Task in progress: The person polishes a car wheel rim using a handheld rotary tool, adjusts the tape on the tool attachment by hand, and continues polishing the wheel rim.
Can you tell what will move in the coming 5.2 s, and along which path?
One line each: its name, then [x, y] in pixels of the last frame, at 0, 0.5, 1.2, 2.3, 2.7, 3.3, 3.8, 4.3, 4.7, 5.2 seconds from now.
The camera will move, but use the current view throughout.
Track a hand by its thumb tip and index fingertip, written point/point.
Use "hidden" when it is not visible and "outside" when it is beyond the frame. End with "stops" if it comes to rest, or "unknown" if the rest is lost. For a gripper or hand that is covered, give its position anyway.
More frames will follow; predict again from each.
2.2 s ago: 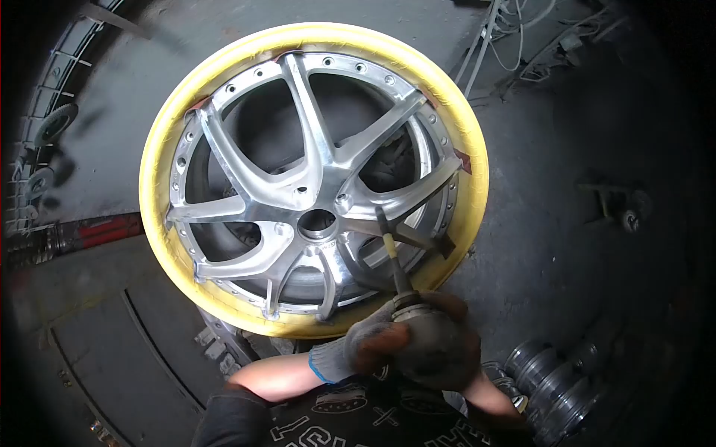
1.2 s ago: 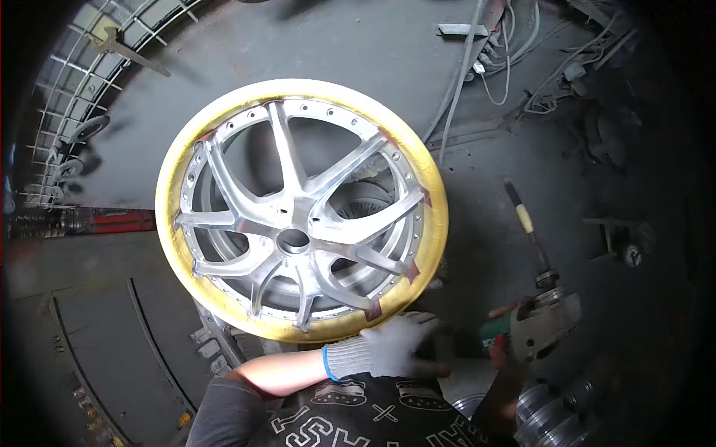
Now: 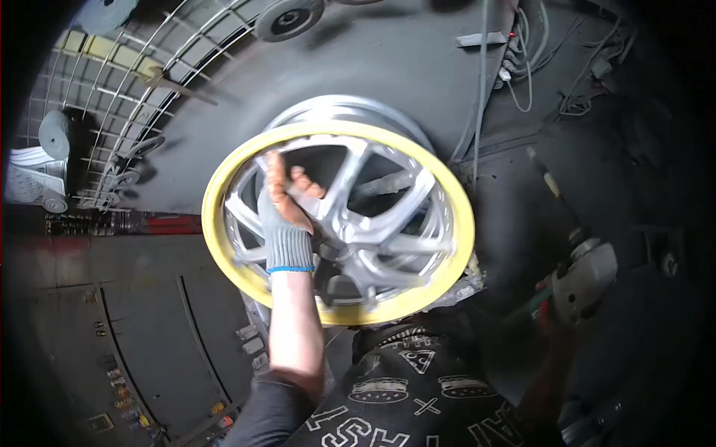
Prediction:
green and silver rotary tool with long polishing bit: [580, 282] [557, 253] [541, 332] [454, 397] [452, 390] [419, 391] [362, 372] [347, 339] [371, 347] [402, 319]
left hand: [285, 155]/[305, 175] [225, 214]/[256, 208] [250, 282]/[252, 290] [259, 283]/[258, 279] [262, 296]/[272, 288] [260, 299]/[274, 285] [270, 298]/[273, 299] [271, 301]/[277, 304] [243, 279]/[250, 276] [232, 263]/[236, 265]
right hand: [595, 298]/[560, 266] [515, 295]/[548, 232] [501, 365]/[536, 296] [414, 417]/[469, 345] [419, 420]/[463, 345] [384, 421]/[434, 347] [328, 394]/[385, 337] [308, 366]/[373, 310] [333, 386]/[378, 327] [375, 360]/[399, 308]

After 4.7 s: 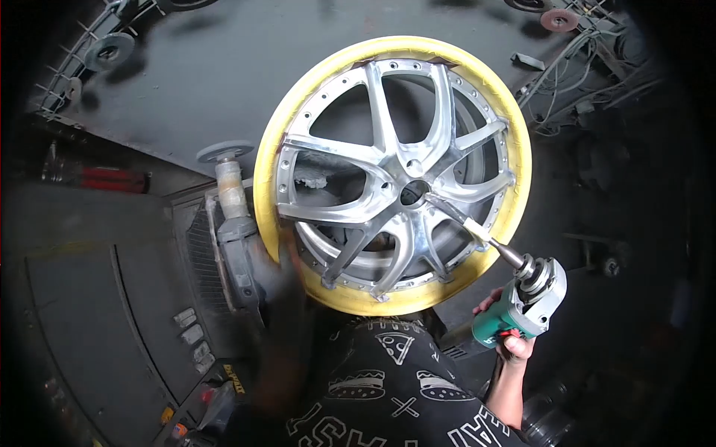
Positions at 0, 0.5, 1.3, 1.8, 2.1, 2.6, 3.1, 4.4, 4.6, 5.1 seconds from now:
green and silver rotary tool with long polishing bit: [527, 299] [540, 275] [495, 307] [368, 315] [220, 259] [265, 266] [401, 313] [473, 278] [470, 286] [472, 276]
left hand: [278, 238]/[280, 232] [270, 216]/[271, 218] [445, 366]/[461, 314] [393, 381]/[406, 323] [301, 311]/[276, 276] [331, 303]/[309, 288] [407, 350]/[406, 315] [471, 269]/[480, 270] [464, 282]/[481, 271] [463, 263]/[478, 262]
right hand: [506, 341]/[507, 285] [540, 307]/[514, 268] [459, 384]/[473, 288] [457, 346]/[501, 256] [536, 222]/[528, 216] [535, 196]/[521, 191] [413, 383]/[411, 304] [452, 303]/[468, 273] [449, 310]/[463, 279] [453, 301]/[466, 275]

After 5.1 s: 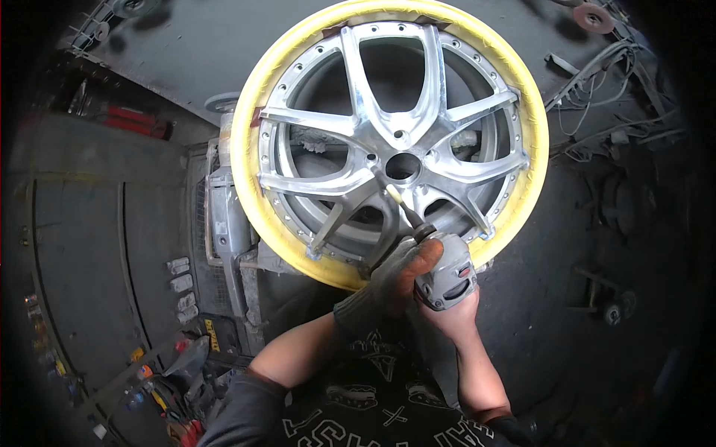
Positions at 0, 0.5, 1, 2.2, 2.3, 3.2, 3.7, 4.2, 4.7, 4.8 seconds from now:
green and silver rotary tool with long polishing bit: [441, 266] [397, 296] [402, 290] [278, 294] [266, 287] [418, 272] [378, 290] [310, 294] [427, 277] [429, 272]
left hand: [426, 243]/[453, 253] [379, 287]/[420, 282] [386, 273]/[421, 275] [240, 265]/[304, 277] [229, 258]/[288, 271] [399, 220]/[447, 256] [349, 238]/[404, 270] [261, 236]/[341, 277] [403, 227]/[447, 260] [404, 219]/[450, 255]
right hand: [416, 291]/[436, 264] [372, 316]/[403, 285] [372, 315]/[409, 283] [282, 323]/[306, 284] [272, 318]/[295, 277] [396, 311]/[426, 275] [356, 326]/[392, 288] [299, 332]/[335, 295] [384, 309]/[410, 284] [392, 312]/[417, 276]

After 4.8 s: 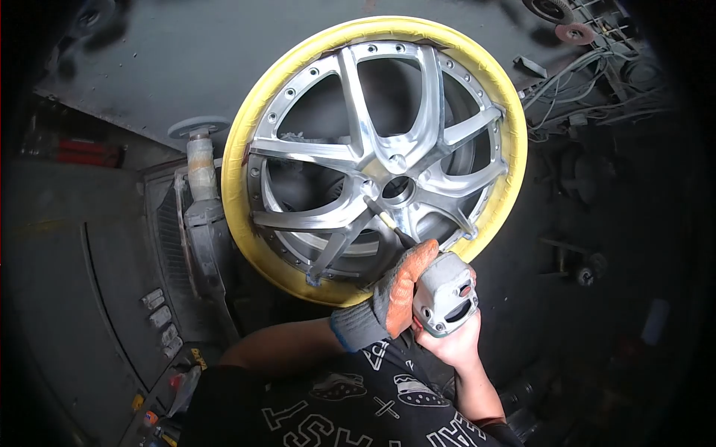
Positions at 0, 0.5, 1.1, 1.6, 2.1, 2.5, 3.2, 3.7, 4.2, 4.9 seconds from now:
green and silver rotary tool with long polishing bit: [441, 288] [409, 316] [306, 326] [335, 325] [432, 294] [419, 301] [343, 325] [333, 319] [414, 299] [360, 319]
left hand: [413, 244]/[454, 268] [377, 263]/[438, 302] [265, 273]/[343, 315] [299, 271]/[371, 307] [421, 253]/[453, 280] [402, 259]/[441, 287] [313, 285]/[372, 313] [298, 276]/[361, 297] [403, 272]/[430, 286] [345, 289]/[385, 303]
right hand: [415, 328]/[431, 293] [385, 356]/[403, 319] [297, 360]/[317, 324] [324, 375]/[344, 321] [433, 350]/[434, 286] [421, 353]/[419, 291] [329, 380]/[355, 315] [328, 377]/[351, 306] [413, 349]/[420, 283] [364, 363]/[366, 301]

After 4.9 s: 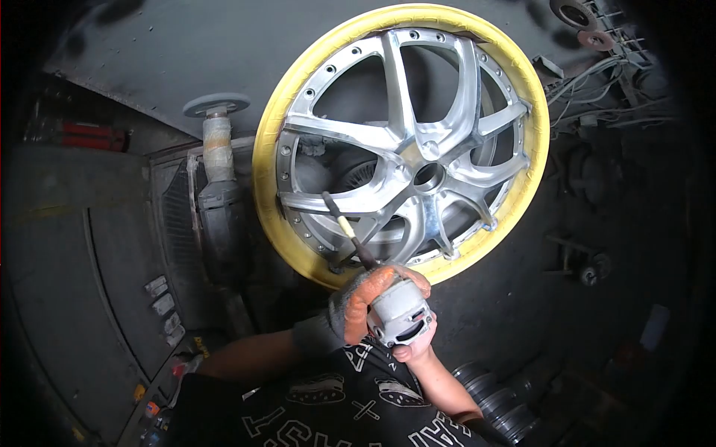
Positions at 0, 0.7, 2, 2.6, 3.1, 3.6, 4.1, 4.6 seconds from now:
green and silver rotary tool with long polishing bit: [395, 306] [430, 279] [439, 282] [357, 318] [322, 310] [431, 284] [387, 304] [321, 302]
left hand: [387, 274]/[421, 289] [400, 241]/[455, 264] [420, 232]/[463, 261] [337, 274]/[380, 290] [291, 252]/[363, 287] [418, 228]/[453, 255] [364, 251]/[417, 286] [298, 246]/[365, 283]
right hand: [399, 351]/[395, 288] [425, 333]/[431, 278] [405, 338]/[435, 285] [343, 362]/[369, 308] [323, 350]/[351, 289] [398, 336]/[430, 291] [367, 349]/[395, 302] [317, 342]/[343, 289]

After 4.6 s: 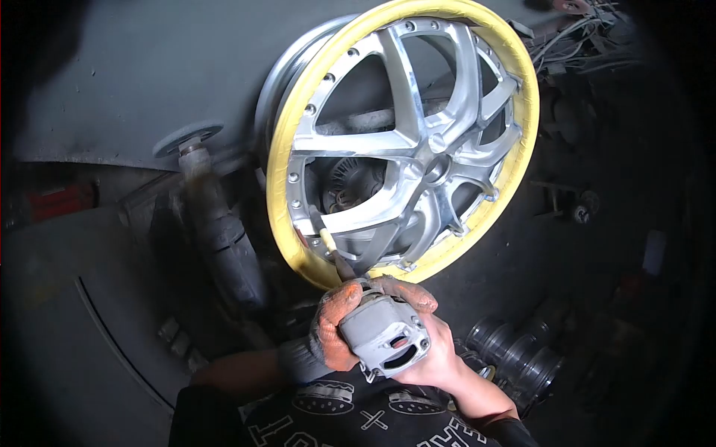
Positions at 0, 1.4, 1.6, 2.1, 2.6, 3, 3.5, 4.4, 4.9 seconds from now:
green and silver rotary tool with long polishing bit: [379, 326] [403, 334] [377, 334] [455, 291] [457, 291] [420, 318] [399, 324] [432, 314] [387, 326]
left hand: [354, 287]/[421, 300] [388, 299]/[438, 316] [358, 301]/[416, 317] [431, 284]/[459, 269] [451, 273]/[474, 272] [401, 302]/[447, 301] [368, 313]/[431, 301] [413, 294]/[457, 292] [343, 299]/[421, 306]
right hand: [377, 359]/[392, 305] [389, 362]/[407, 318] [370, 363]/[387, 321] [423, 333]/[443, 294] [428, 329]/[444, 293] [393, 359]/[415, 314] [381, 357]/[402, 309] [410, 350]/[422, 315] [372, 362]/[393, 317]

